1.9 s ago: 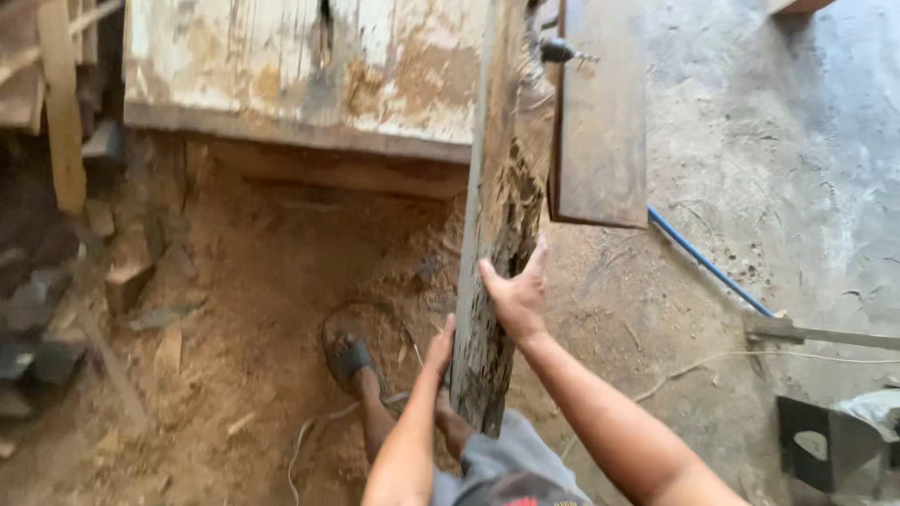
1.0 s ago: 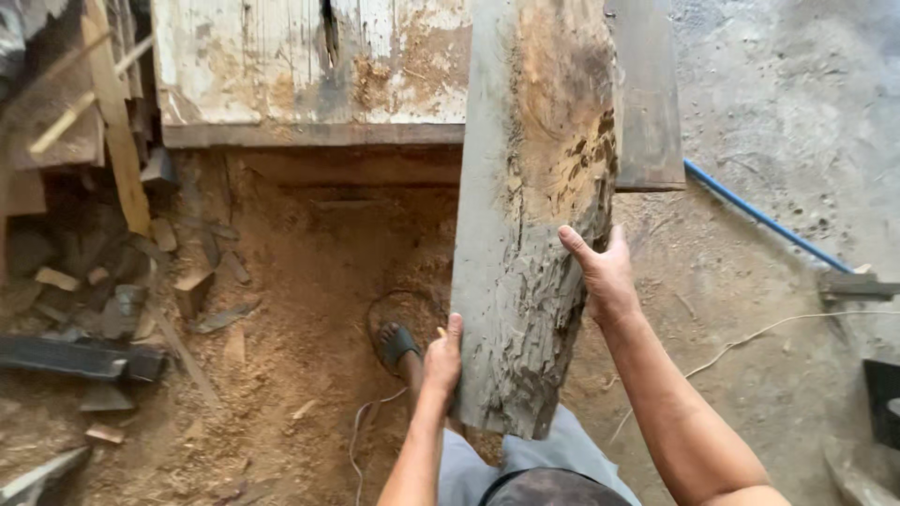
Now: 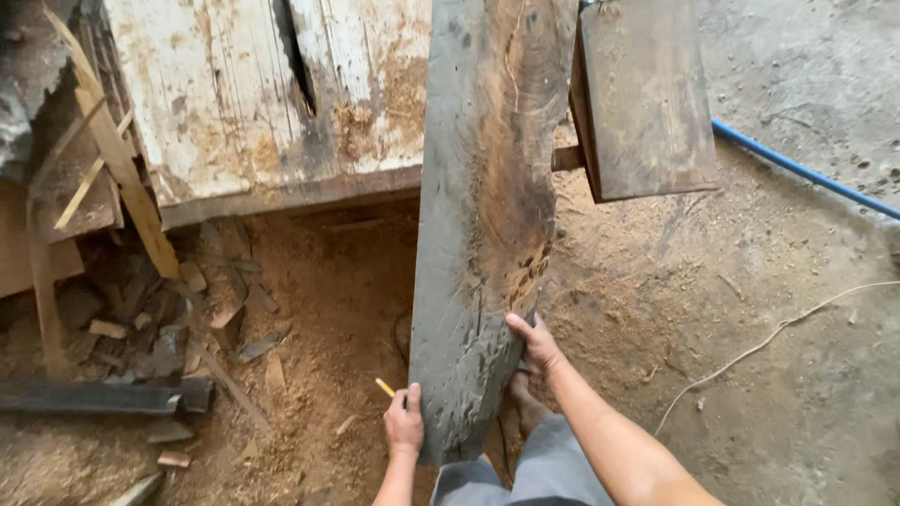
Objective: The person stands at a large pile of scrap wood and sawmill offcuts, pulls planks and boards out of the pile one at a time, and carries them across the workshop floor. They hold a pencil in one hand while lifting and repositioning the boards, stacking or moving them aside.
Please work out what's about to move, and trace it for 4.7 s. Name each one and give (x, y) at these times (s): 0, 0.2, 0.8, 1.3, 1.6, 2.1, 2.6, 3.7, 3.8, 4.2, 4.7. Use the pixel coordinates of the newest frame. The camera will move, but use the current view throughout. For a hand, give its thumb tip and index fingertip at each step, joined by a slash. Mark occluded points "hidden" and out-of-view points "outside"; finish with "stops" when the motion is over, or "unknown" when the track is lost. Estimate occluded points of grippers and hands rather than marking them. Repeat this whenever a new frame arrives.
grey weathered plank with rotten brown edge: (492, 197) (498, 200) (523, 174) (511, 137) (520, 147) (477, 77) stops
yellow pencil: (385, 388) (418, 399) (481, 430) (459, 392) (337, 422) (225, 376) (99, 324) (156, 146) (153, 149) (122, 130) (87, 99)
tan-grey plank with notched end: hidden hidden hidden hidden (171, 94) (171, 94) (171, 94) (204, 53) (201, 54) (151, 4) outside
left hand: (415, 379)/(415, 389) (448, 385)/(447, 393) (526, 415)/(512, 416) (509, 387)/(482, 387) (382, 432)/(366, 422) (247, 452)/(256, 458) (129, 301)/(145, 304) (195, 123)/(190, 141) (195, 125)/(184, 144) (160, 110)/(162, 124) (134, 73)/(127, 94)
right hand: (507, 312)/(501, 303) (531, 311)/(529, 301) (585, 333)/(579, 331) (571, 302)/(564, 310) (574, 301)/(573, 306) (403, 381)/(419, 382) (145, 108)/(176, 107) outside outside outside outside

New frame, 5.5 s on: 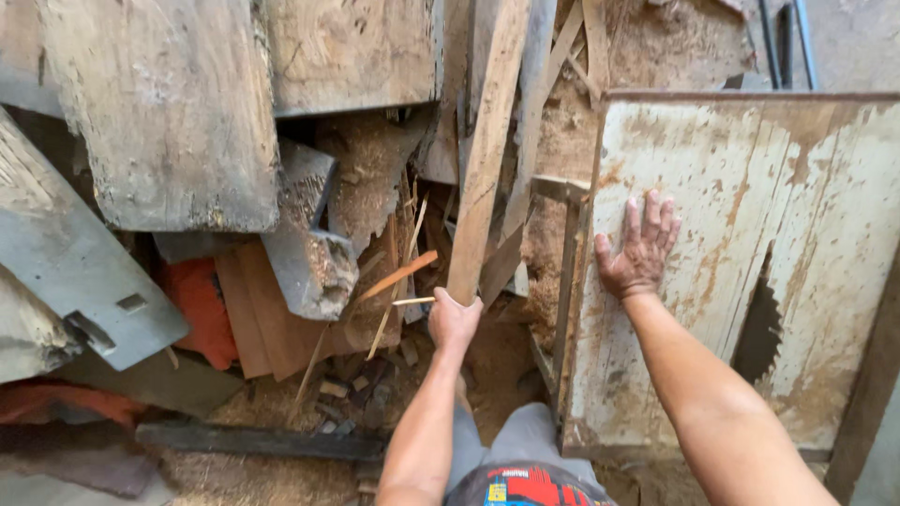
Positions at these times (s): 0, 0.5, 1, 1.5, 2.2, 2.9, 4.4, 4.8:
yellow pencil: (413, 301) (123, 320) outside (342, 325) (563, 429) (714, 219) (704, 217) (695, 209)
tan-grey plank with notched end: (492, 134) (287, 166) (93, 183) (31, 181) stops
narrow ragged-edged wood offcut: (532, 112) (532, 112) (532, 112) (532, 112) (532, 112) (514, 211) (526, 174) (534, 168)
left hand: (479, 298)/(447, 296) (238, 322)/(198, 318) (109, 380)/(64, 393) (384, 337)/(379, 336) (548, 432)/(546, 447) (536, 258)/(503, 230) (524, 231)/(498, 229) (521, 238)/(503, 246)
right hand: (598, 236)/(633, 198) (600, 237)/(635, 199) (605, 239)/(643, 199) (597, 235)/(636, 198) (591, 423)/(584, 416) (705, 223)/(703, 219) (691, 218)/(699, 224) (681, 212)/(688, 216)

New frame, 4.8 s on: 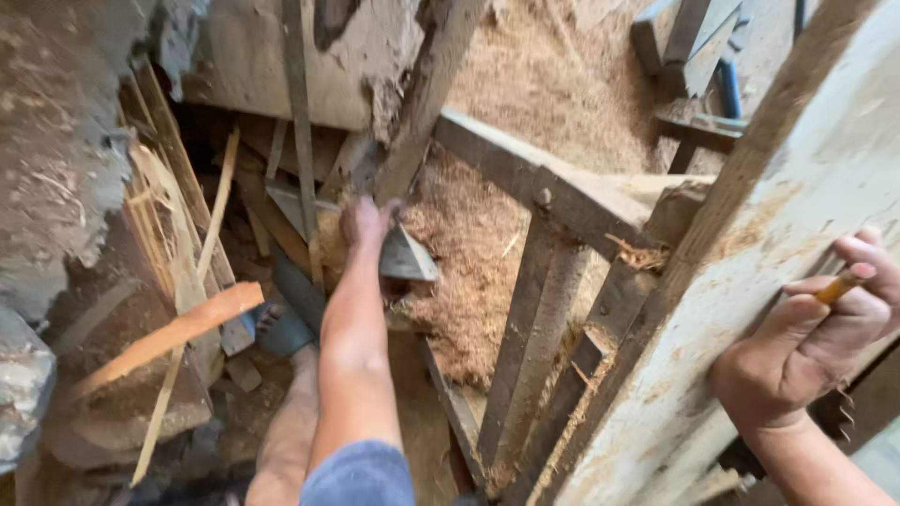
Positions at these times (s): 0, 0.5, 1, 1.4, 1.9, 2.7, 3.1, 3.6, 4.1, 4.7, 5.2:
yellow pencil: (841, 285) (843, 284) (831, 287) (775, 248) (727, 206) outside outside outside hidden hidden hidden
narrow ragged-edged wood offcut: (429, 91) (437, 57) (442, 82) (458, 93) hidden hidden hidden hidden hidden hidden hidden
left hand: (402, 200)/(375, 210) (412, 198)/(377, 181) (417, 204)/(393, 187) (395, 294)/(362, 258) unknown
right hand: (815, 290)/(800, 285) (818, 289)/(800, 287) (813, 290)/(797, 287) (766, 262)/(760, 258) (718, 237)/(734, 223) (690, 243)/(687, 232) outside outside outside outside outside

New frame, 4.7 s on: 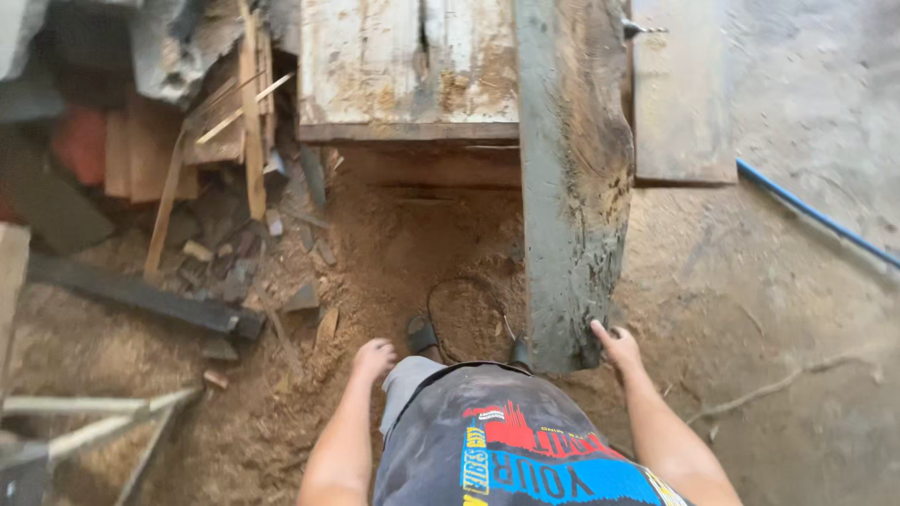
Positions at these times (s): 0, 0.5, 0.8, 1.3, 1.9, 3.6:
grey weathered plank with rotten brown edge: (577, 148) (580, 131) (577, 132) (546, 131) (503, 142) outside
right hand: (585, 314)/(599, 324) (583, 316)/(578, 316) (580, 308)/(568, 316) (568, 309)/(553, 322) (515, 319)/(510, 324) outside

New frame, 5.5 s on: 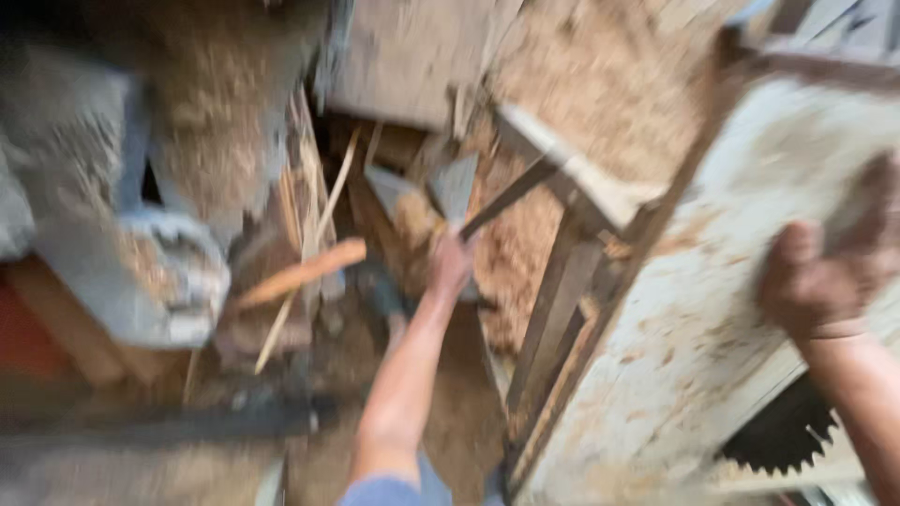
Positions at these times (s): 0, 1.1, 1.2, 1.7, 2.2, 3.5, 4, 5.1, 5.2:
yellow pencil: hidden (386, 440) (405, 438) (396, 436) hidden hidden hidden hidden hidden
long thin dark metal strip: (506, 197) (286, 406) (296, 403) stops
wide brown slab with rough edges: (408, 56) (408, 56) (408, 56) (408, 56) (408, 56) (428, 16) (493, 49) outside outside
left hand: (471, 232)/(460, 224) (403, 432)/(393, 415) (423, 430)/(414, 411) (410, 423)/(407, 410) (418, 348)/(399, 317) (360, 108)/(376, 118) (405, 199)/(446, 204) outside outside
right hand: (785, 225)/(890, 153) (754, 151)/(843, 66) (751, 151)/(840, 67) (743, 153)/(823, 72) (748, 151)/(837, 74) (782, 215)/(877, 143) (758, 189)/(832, 119) outside outside

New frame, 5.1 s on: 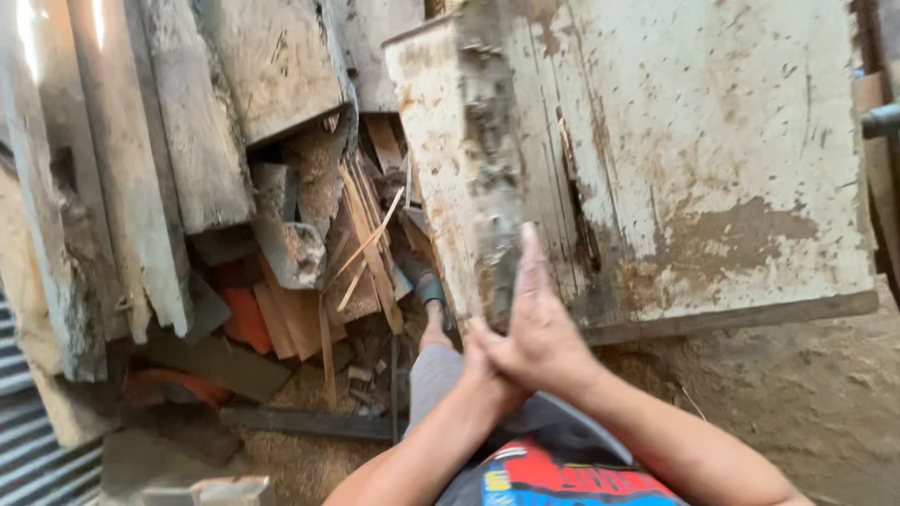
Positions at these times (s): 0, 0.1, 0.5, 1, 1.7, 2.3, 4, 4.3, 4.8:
yellow pencil: hidden hidden (611, 396) (507, 312) hidden hidden (797, 369) (788, 384) (676, 448)
wide brown slab with rough edges: (489, 141) (520, 171) (546, 166) (598, 136) (664, 168) (866, 236) (896, 406) (880, 395) (870, 349)
left hand: (473, 303)/(528, 297) (503, 301)/(555, 299) (566, 319)/(592, 330) (522, 311)/(514, 294) (580, 264)/(607, 251) (760, 355)/(762, 340) (847, 384)/(820, 363) (833, 394)/(807, 375) (709, 423)/(693, 429)
right hand: (471, 324)/(541, 228) (501, 318)/(571, 223) (589, 274)/(656, 199) (660, 250)/(700, 226) (748, 234)/(740, 200) outside unknown

